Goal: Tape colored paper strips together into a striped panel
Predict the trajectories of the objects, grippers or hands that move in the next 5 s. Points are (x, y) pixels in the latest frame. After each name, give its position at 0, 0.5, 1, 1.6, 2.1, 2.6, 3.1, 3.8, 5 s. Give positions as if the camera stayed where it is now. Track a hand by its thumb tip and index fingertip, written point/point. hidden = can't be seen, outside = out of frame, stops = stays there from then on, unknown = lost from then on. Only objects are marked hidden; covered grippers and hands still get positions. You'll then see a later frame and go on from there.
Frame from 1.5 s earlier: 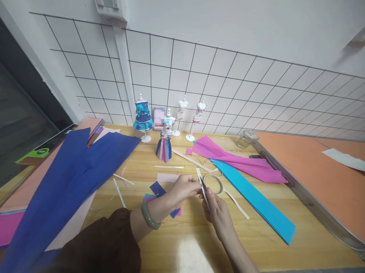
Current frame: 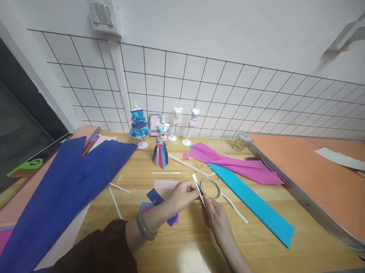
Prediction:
thread snips with yellow handle: (202, 196) (205, 197) (206, 197) (205, 197) (203, 199) (202, 202) (204, 202) (202, 212) (208, 203)
left hand: (201, 193)/(199, 193) (204, 194)/(203, 196) (204, 195)/(203, 194) (199, 184)/(198, 186) (199, 186)/(196, 186) (197, 185)/(195, 187) (197, 186)/(196, 188) (192, 176)/(189, 177) (202, 187)/(197, 187)
right hand: (203, 193)/(202, 205) (206, 192)/(204, 204) (207, 193)/(204, 204) (206, 194)/(202, 204) (203, 195)/(200, 208) (204, 195)/(198, 204) (205, 195)/(196, 202) (205, 205)/(201, 223) (209, 196)/(201, 207)

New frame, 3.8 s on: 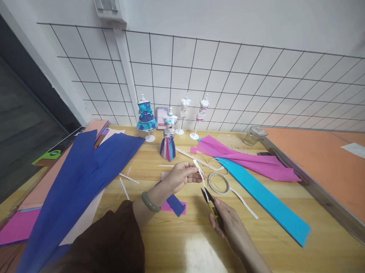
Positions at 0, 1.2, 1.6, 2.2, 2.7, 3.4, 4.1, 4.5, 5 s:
thread snips with yellow handle: (211, 206) (218, 197) (215, 195) (213, 190) (213, 190) (212, 189) (214, 188) (215, 190) (224, 188)
narrow white tape strip: (201, 173) (208, 182) (209, 183) (208, 183) (209, 183) (209, 183) (210, 184) (212, 187) (221, 185)
left hand: (200, 169)/(197, 171) (212, 181)/(206, 181) (215, 184)/(208, 185) (214, 185)/(208, 185) (214, 184)/(208, 185) (213, 186)/(209, 187) (215, 186)/(210, 187) (214, 186)/(211, 187) (213, 186)/(217, 189)
right hand: (214, 199)/(209, 216) (219, 191)/(210, 201) (214, 186)/(213, 211) (214, 186)/(212, 201) (214, 186)/(209, 198) (214, 186)/(208, 194) (213, 188)/(213, 198) (216, 187)/(218, 202) (224, 185)/(220, 197)

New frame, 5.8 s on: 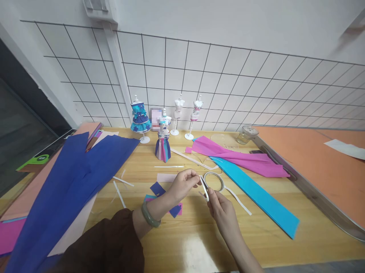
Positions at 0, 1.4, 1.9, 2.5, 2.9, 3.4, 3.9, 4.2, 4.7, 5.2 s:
thread snips with yellow handle: (206, 190) (205, 189) (205, 190) (225, 199) (244, 206) (224, 203) (209, 207) (208, 211) (206, 211) (228, 211)
narrow white tape strip: (205, 189) (205, 190) (205, 191) hidden hidden hidden (217, 199) (216, 197) (203, 187) (197, 167)
narrow white tape strip: hidden hidden hidden (206, 188) (202, 188) (204, 196) (199, 199) (203, 197) (208, 196) (212, 194)
left hand: (202, 177)/(201, 180) (202, 181)/(201, 184) (203, 181)/(201, 185) (200, 175)/(198, 179) (202, 179)/(198, 181) (202, 183)/(197, 183) (202, 182)/(199, 186) (208, 202)/(208, 203) (201, 190)/(202, 194) (200, 173)/(197, 176)
right hand: (209, 189)/(210, 204) (207, 186)/(209, 202) (206, 187)/(206, 200) (230, 193)/(220, 202) (229, 208)/(229, 206) (212, 205)/(216, 208) (209, 211)/(208, 202) (211, 213)/(204, 200) (209, 214)/(204, 203) (223, 214)/(222, 207)

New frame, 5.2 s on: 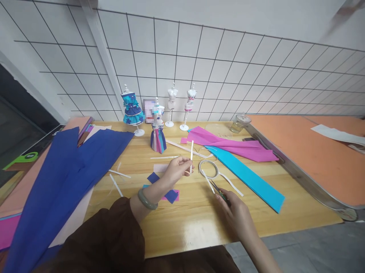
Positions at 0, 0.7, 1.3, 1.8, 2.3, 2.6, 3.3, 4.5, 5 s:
narrow white tape strip: (192, 155) (188, 148) (180, 142) (182, 143) (171, 131) (158, 121) (146, 108) (210, 200) (207, 205)
narrow white tape strip: (207, 180) (204, 182) (202, 178) (201, 177) (202, 169) (193, 152) (186, 151) (188, 161) (188, 161)
left hand: (194, 161)/(192, 164) (193, 158)/(205, 174) (184, 152)/(199, 165) (186, 151)/(201, 167) (176, 141)/(179, 166) (165, 133)/(171, 153) (153, 127)/(163, 136) (209, 205)/(209, 211) (164, 200)/(165, 201)
right hand: (217, 197)/(217, 191) (212, 194)/(211, 189) (227, 197)/(227, 191) (207, 186)/(204, 181) (210, 179)/(208, 175) (203, 162)/(199, 157) (191, 165)/(189, 164) (227, 190)/(223, 192) (224, 202)/(222, 204)

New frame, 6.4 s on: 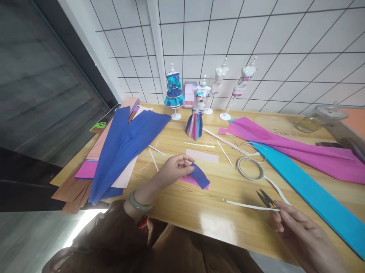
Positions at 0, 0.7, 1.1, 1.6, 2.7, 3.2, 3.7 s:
narrow white tape strip: (250, 206) (300, 205) (266, 196) (252, 203) (230, 196) (233, 203) (233, 206)
small dark blue paper strip: (198, 175) (239, 188) (225, 176) stops
stacked magenta and teal paper strips: (191, 180) (191, 180) (179, 169) (172, 166) stops
left hand: (196, 168)/(195, 163) (227, 175)/(219, 166) (209, 172)/(203, 162) (204, 174)/(200, 173) (217, 194)/(211, 198) (211, 203)/(217, 204) (211, 216)/(219, 214)
right hand: (280, 211)/(273, 205) (327, 216)/(311, 211) (294, 205)/(285, 198) (280, 206)/(275, 199) (277, 211)/(270, 209) (258, 198)/(245, 198) (253, 204)/(246, 199)

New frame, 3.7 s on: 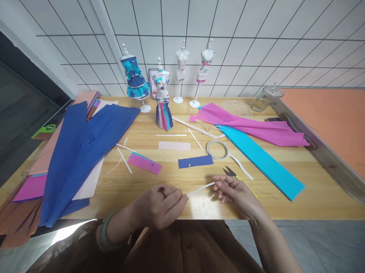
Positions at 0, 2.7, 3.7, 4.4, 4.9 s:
narrow white tape strip: (201, 189) (206, 180) (196, 166) stops
left hand: (179, 204)/(186, 201) (185, 180)/(182, 185) (178, 169)/(180, 173) stops
right hand: (218, 182)/(213, 179) (235, 186)/(234, 183) (214, 165)/(213, 158) stops

